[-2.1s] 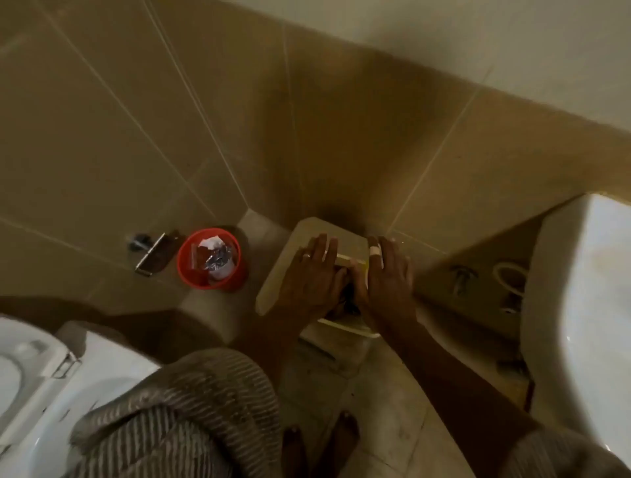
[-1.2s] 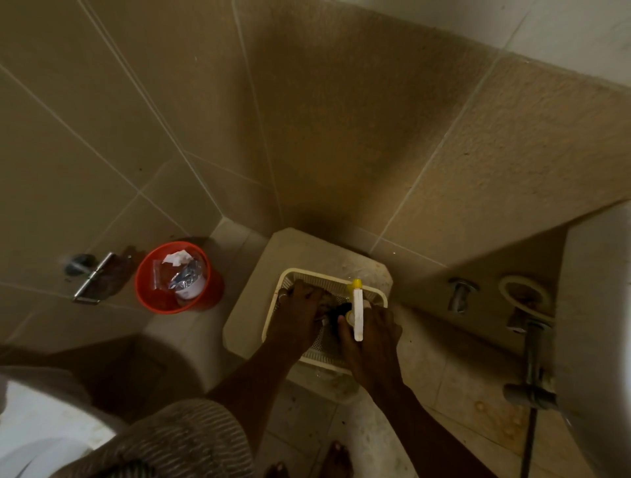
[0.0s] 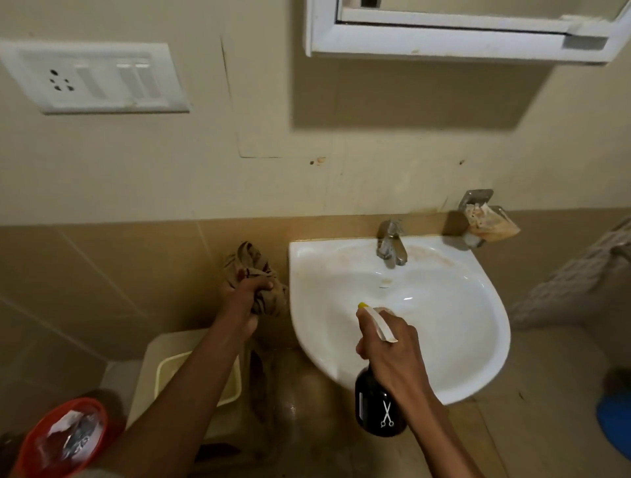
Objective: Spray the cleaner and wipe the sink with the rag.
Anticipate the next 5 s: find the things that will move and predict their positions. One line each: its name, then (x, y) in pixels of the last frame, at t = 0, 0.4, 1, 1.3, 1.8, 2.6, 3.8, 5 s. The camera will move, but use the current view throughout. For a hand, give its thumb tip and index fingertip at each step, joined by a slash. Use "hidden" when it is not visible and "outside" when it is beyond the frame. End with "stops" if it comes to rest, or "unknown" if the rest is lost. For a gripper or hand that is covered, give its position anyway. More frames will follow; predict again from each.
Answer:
brown cloth rag: (256, 280) (264, 276) (346, 237) (368, 245) (335, 259) (335, 341) (329, 256) (440, 378)
black spray bottle with yellow and white trigger: (380, 386) (420, 350) (444, 368) (446, 344) (426, 334) (408, 331) (423, 315) (444, 311)
left hand: (271, 285)/(261, 277) (283, 276)/(269, 268) (346, 253)/(358, 238) (373, 257)/(378, 245) (324, 271)/(339, 267) (339, 359)/(345, 347) (331, 268)/(334, 256) (442, 393)/(439, 383)
right hand: (367, 305)/(362, 330) (397, 288)/(392, 309) (418, 308)/(409, 322) (438, 305)/(421, 305) (413, 291)/(397, 301) (398, 268)/(383, 285) (410, 256)/(399, 270) (442, 243)/(423, 259)

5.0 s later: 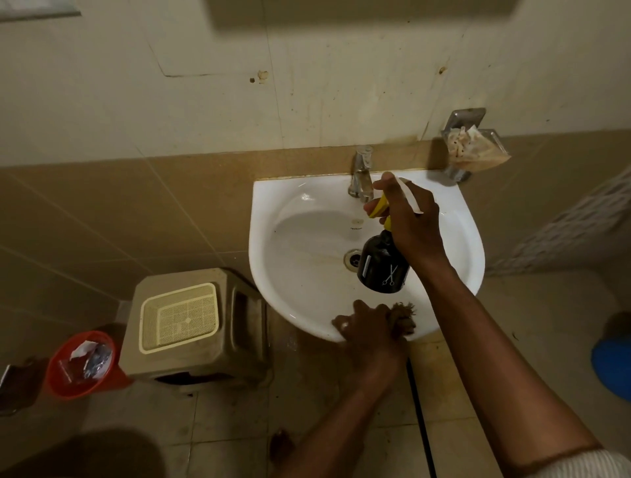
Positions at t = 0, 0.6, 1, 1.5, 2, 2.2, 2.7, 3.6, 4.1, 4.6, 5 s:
brown cloth rag: (392, 319) (305, 247) (338, 286) (396, 327) (321, 339) (273, 313) (233, 261) (327, 274) (371, 285) (422, 324) (339, 339)
black spray bottle with yellow and white trigger: (385, 250) (410, 250) (419, 249) (438, 248) (422, 246) (410, 248) (397, 249) (423, 253) (439, 259) (432, 250) (422, 249)
left hand: (392, 334)/(392, 324) (310, 257)/(309, 250) (342, 295)/(339, 288) (400, 330)/(395, 330) (311, 347)/(327, 337) (267, 322)/(281, 310) (223, 262)/(240, 250) (360, 285)/(336, 256) (388, 294)/(376, 266) (413, 340)/(415, 312) (329, 351)/(346, 325)
right hand: (390, 173)/(372, 193) (421, 177)/(400, 193) (431, 176)/(409, 195) (458, 162)/(430, 179) (437, 158)/(412, 174) (423, 156)/(397, 173) (406, 164)/(382, 180) (434, 185)/(413, 196) (453, 192)/(432, 200) (451, 175)/(426, 186) (441, 166)/(415, 179)

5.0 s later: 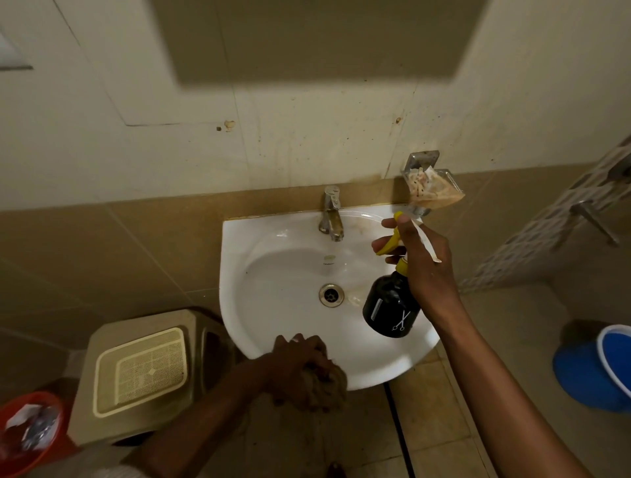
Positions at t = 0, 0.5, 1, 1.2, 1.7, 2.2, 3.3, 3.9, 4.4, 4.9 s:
brown cloth rag: (317, 384) (210, 306) (252, 273) (258, 283) (328, 345) (309, 385) (409, 378) (352, 298) (357, 295) (420, 282)
black spray bottle with yellow and white trigger: (393, 293) (393, 292) (396, 295) (396, 299) (421, 320) (431, 300) (466, 300) (464, 305) (436, 365) (475, 349)
left hand: (309, 399)/(324, 369) (217, 307)/(221, 294) (257, 289)/(258, 269) (269, 301)/(267, 278) (347, 348)/(337, 333) (308, 408)/(312, 383) (435, 396)/(416, 366) (375, 296)/(357, 285) (369, 298)/(349, 283) (433, 286)/(414, 271)
right hand: (405, 213)/(382, 224) (402, 210)/(379, 224) (408, 217)/(385, 226) (409, 223)/(385, 233) (433, 241)/(407, 248) (451, 217)/(419, 224) (491, 217)/(460, 225) (474, 233)/(453, 242) (408, 300)/(408, 314) (465, 279)/(452, 300)

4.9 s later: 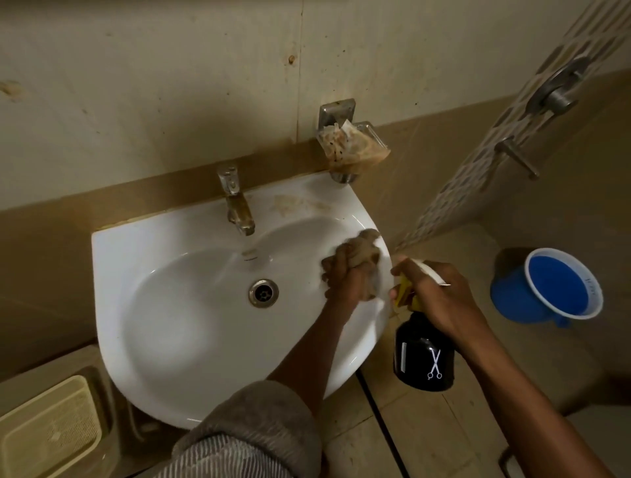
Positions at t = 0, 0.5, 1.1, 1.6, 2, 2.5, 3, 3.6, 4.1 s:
brown cloth rag: (359, 260) (347, 356) (321, 285) (320, 377) (278, 417) (171, 373) (274, 230) (267, 199) (309, 194)
black spray bottle with yellow and white trigger: (423, 339) (428, 286) (437, 326) (400, 300) (357, 329) (362, 359) (371, 300) (394, 290) (403, 271)
left hand: (372, 263)/(350, 248) (345, 371)/(339, 360) (338, 286)/(335, 282) (309, 385)/(313, 363) (271, 442)/(282, 400) (195, 357)/(203, 352) (298, 237)/(276, 234) (292, 197)/(255, 192) (328, 204)/(301, 189)
right hand: (402, 257)/(391, 283) (427, 188)/(403, 211) (433, 226)/(407, 245) (390, 199)/(368, 222) (328, 251)/(323, 274) (340, 271)/(330, 291) (350, 224)/(341, 247) (379, 220)/(368, 237) (399, 199)/(383, 212)

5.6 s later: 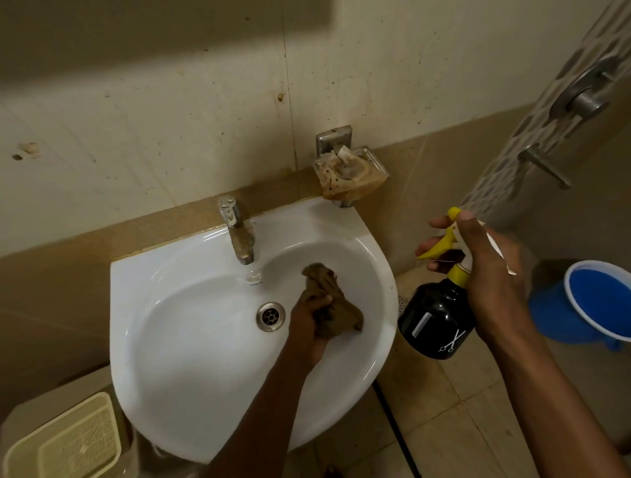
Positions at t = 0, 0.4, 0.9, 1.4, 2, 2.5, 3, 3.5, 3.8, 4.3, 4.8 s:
brown cloth rag: (331, 302) (330, 290) (335, 365) (241, 435) (417, 333) (292, 469) (149, 428) (312, 310) (348, 346) (375, 268) (394, 349)
black spray bottle with yellow and white trigger: (441, 304) (439, 306) (397, 307) (390, 330) (566, 393) (539, 390) (433, 359) (491, 361) (468, 330) (514, 334) (484, 311)
left hand: (333, 299)/(336, 284) (346, 299)/(333, 270) (333, 396)/(340, 357) (239, 465)/(264, 443) (400, 353)/(409, 325) outside/(286, 472) (163, 437)/(187, 416) (327, 320)/(318, 305) (361, 367)/(353, 358) (397, 283)/(388, 266) (387, 369)/(382, 357)
right hand: (466, 207)/(433, 218) (466, 209)/(435, 216) (409, 217)/(385, 237) (408, 227)/(379, 254) outside/(584, 269) (607, 255)/(541, 263) (451, 238)/(409, 252) (511, 239)/(464, 255) (491, 219)/(448, 239) (546, 222)/(506, 230) (509, 201)/(471, 215)

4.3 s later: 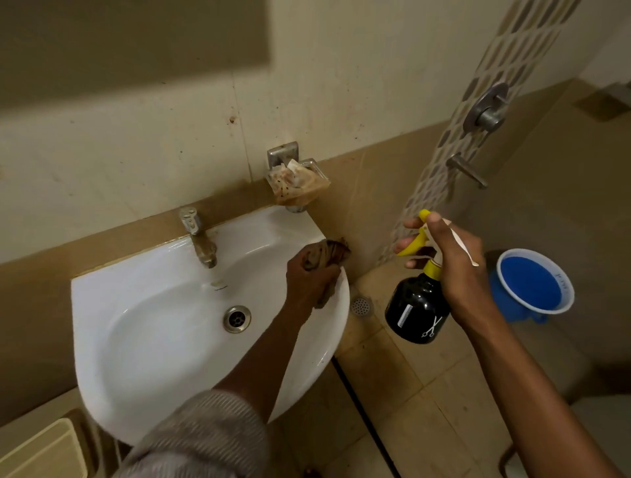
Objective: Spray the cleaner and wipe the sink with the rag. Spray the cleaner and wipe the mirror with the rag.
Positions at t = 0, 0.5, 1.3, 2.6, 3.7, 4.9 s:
brown cloth rag: (325, 262) (345, 330) (315, 244) outside hidden hidden
black spray bottle with yellow and white trigger: (420, 295) (398, 280) (408, 281) hidden hidden hidden
left hand: (344, 273)/(336, 259) (341, 347)/(336, 337) (324, 262)/(318, 246) outside unknown
right hand: (434, 210)/(408, 217) (409, 196)/(383, 208) (417, 199)/(393, 203) unknown

